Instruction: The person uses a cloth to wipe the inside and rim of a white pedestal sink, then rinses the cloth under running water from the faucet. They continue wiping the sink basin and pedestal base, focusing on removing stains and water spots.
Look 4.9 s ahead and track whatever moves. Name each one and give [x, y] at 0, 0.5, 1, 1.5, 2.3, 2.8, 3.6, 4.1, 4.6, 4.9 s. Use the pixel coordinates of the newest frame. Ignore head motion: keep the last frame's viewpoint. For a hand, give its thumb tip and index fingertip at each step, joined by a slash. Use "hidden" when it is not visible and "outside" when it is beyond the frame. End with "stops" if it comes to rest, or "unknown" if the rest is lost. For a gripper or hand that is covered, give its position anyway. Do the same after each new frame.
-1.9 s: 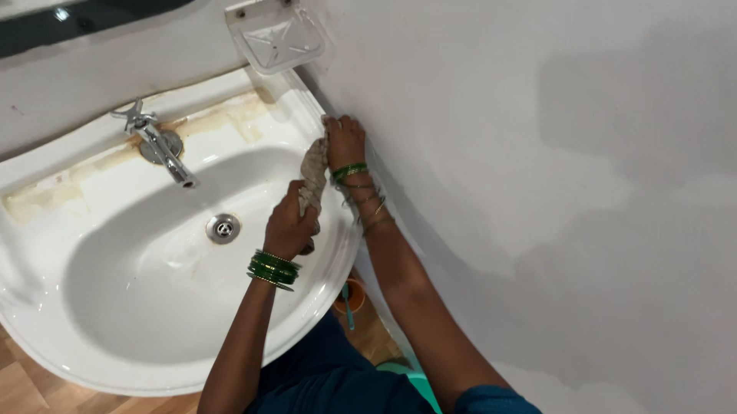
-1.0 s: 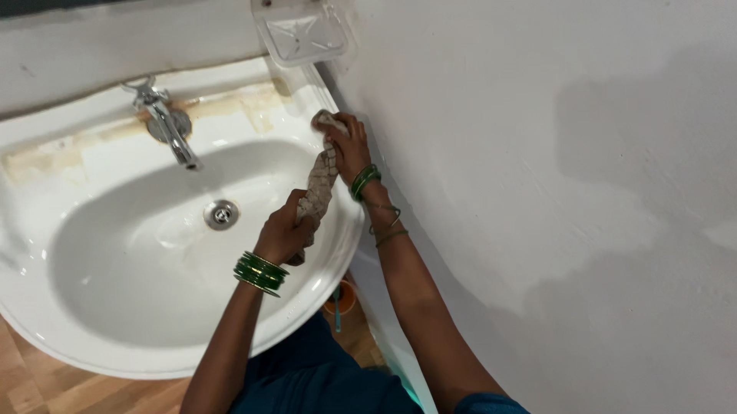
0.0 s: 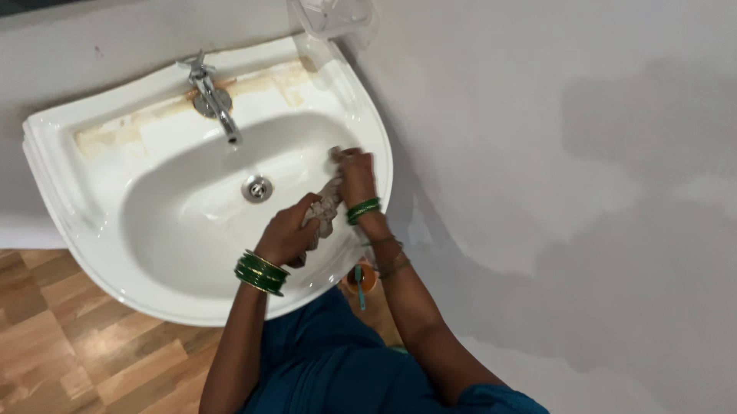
beige checked cloth: [327, 201] [340, 199] [302, 242] [202, 254] [313, 216] [254, 248] [296, 216] [327, 170] [335, 226] [271, 244]
left hand: [316, 220]/[321, 199] [323, 222]/[325, 200] [286, 240]/[294, 231] [184, 250]/[191, 234] [284, 234]/[289, 215] [242, 236]/[256, 228] [275, 217]/[284, 205] [323, 204]/[318, 177] [314, 235]/[328, 221] [243, 237]/[253, 222]
right hand: [339, 166]/[335, 155] [368, 157]/[381, 144] [331, 215]/[336, 216] [220, 249]/[225, 242] [361, 173]/[364, 183] [264, 259]/[275, 237] [309, 193]/[326, 187] [330, 138]/[328, 136] [342, 211]/[346, 185] [294, 259]/[303, 254]

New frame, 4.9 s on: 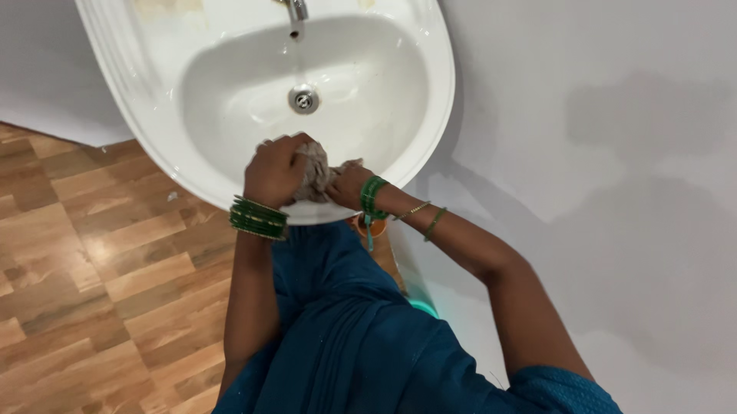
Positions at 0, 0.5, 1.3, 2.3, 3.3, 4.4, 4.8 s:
beige checked cloth: [316, 173] [311, 167] [276, 159] [373, 115] [318, 168] [353, 160] [337, 133]
left hand: [302, 155]/[311, 142] [283, 159]/[294, 147] [249, 149]/[261, 139] [371, 142]/[375, 119] [301, 162]/[310, 151] [369, 183]/[374, 180] [319, 138]/[322, 132]
right hand: [329, 194]/[337, 191] [342, 166]/[358, 178] [299, 150]/[313, 151] [368, 106]/[339, 90] [322, 168]/[319, 162] [352, 168]/[332, 142] [352, 141]/[344, 133]

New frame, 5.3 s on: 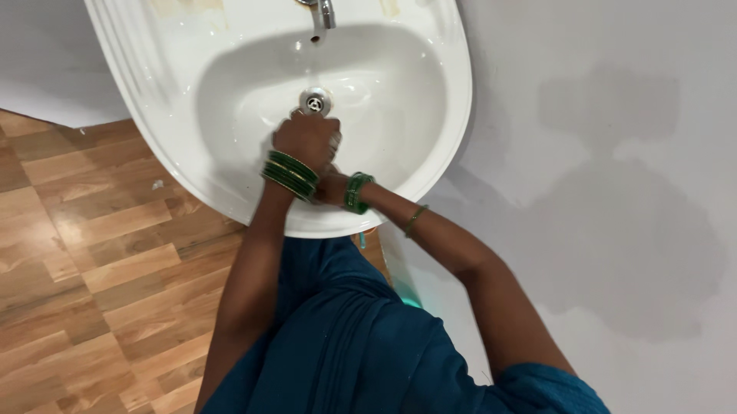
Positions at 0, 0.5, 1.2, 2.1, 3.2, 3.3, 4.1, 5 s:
beige checked cloth: [333, 147] [298, 171] [329, 132] [310, 116] [261, 142] [251, 156] [264, 191] [278, 195]
left hand: [325, 142]/[331, 134] [289, 151]/[300, 147] [292, 140]/[299, 108] [315, 156]/[314, 139] [317, 173]/[311, 157] [317, 176]/[312, 161] [326, 196]/[320, 183] [343, 195]/[338, 188]
right hand: [312, 195]/[318, 195] [313, 205]/[318, 203] [367, 144]/[373, 135] [292, 165]/[288, 147] [273, 110]/[269, 86] [263, 128]/[243, 104] [241, 148]/[233, 150] [254, 173]/[250, 176]

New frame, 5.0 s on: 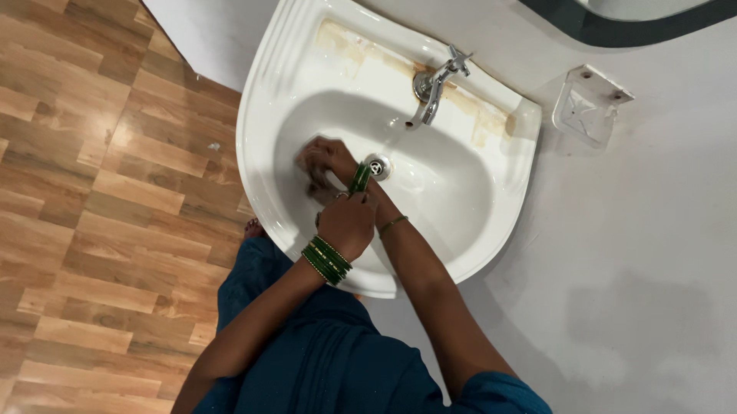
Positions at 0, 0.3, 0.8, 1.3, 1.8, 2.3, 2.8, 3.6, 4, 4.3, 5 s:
beige checked cloth: [316, 182] [303, 191] [319, 138] [325, 200] [317, 153] [321, 217] [331, 146] [384, 144] [382, 132] [384, 137] [383, 142]
chrome cross-shaped faucet handle: [459, 60] [459, 60] [459, 60] [459, 60] [459, 60] [459, 60] [459, 60] [459, 60] [447, 30] [453, 27] [447, 41]
left hand: [366, 216]/[365, 208] [356, 215]/[359, 207] [317, 140]/[322, 131] [320, 169]/[322, 173] [310, 150]/[312, 142] [328, 179]/[326, 165] [314, 168]/[319, 144] [418, 89]/[419, 36] [442, 41]/[429, 37] [453, 43]/[442, 49] [423, 80]/[431, 33]
right hand: [309, 154]/[304, 154] [287, 182]/[283, 171] [315, 128]/[310, 125] [347, 218]/[337, 205] [305, 166]/[307, 142] [328, 220]/[322, 200] [340, 159]/[342, 140] [389, 153]/[399, 148] [392, 136]/[390, 133] [395, 131]/[389, 127] [391, 132]/[387, 123]

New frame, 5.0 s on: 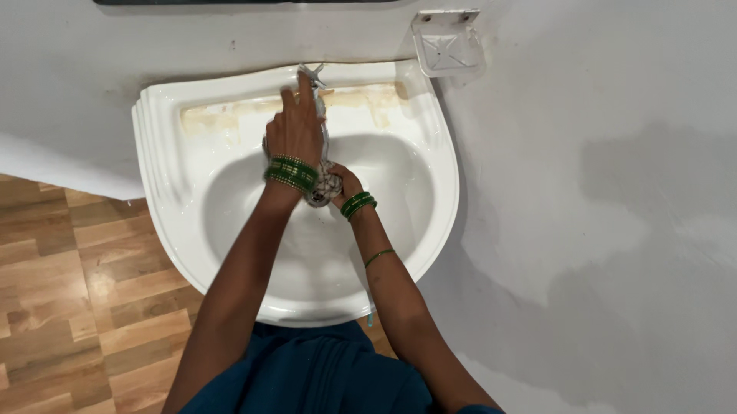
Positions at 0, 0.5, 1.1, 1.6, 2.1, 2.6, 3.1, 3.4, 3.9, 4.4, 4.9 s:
beige checked cloth: [326, 184] [314, 193] [312, 195] [312, 192] [319, 183] [296, 211] [290, 246] [270, 238] [284, 242] [280, 233] [285, 223]
left hand: [320, 120]/[298, 80] [306, 229]/[285, 226] [294, 184]/[295, 186] [322, 197]/[293, 184] [330, 177]/[310, 170] [299, 210]/[291, 189] [279, 236]/[279, 232] [264, 231]/[251, 218] [268, 227]/[266, 221] [267, 217]/[268, 213] [271, 205]/[270, 202]
right hand: [330, 166]/[321, 161] [330, 157]/[322, 157] [335, 152]/[322, 158] [322, 157]/[325, 162] [333, 171]/[328, 159] [326, 149]/[320, 146] [334, 151]/[323, 146] [308, 146]/[298, 148] [323, 143]/[322, 142] [339, 149]/[329, 140] [333, 148]/[330, 143]

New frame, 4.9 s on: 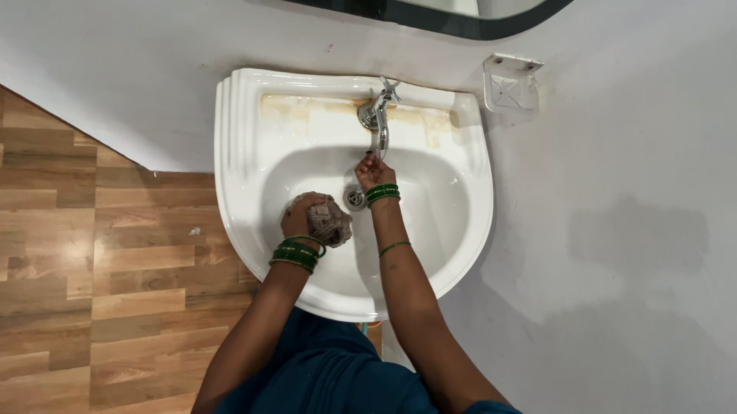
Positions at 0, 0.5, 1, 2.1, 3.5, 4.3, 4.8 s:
beige checked cloth: [326, 220] [342, 199] [327, 179] [338, 131] [338, 145] [335, 172] [349, 182]
left hand: [318, 200]/[316, 196] [331, 176]/[334, 177] [318, 153]/[323, 151] [345, 99]/[336, 99] [347, 120]/[324, 115] [341, 147]/[311, 141] [360, 157]/[342, 153]
right hand: [374, 158]/[373, 153] [394, 151]/[384, 145] [360, 149]/[353, 148] [379, 151]/[370, 142] [356, 188]/[358, 196] [381, 151]/[371, 158] [401, 162]/[404, 174]

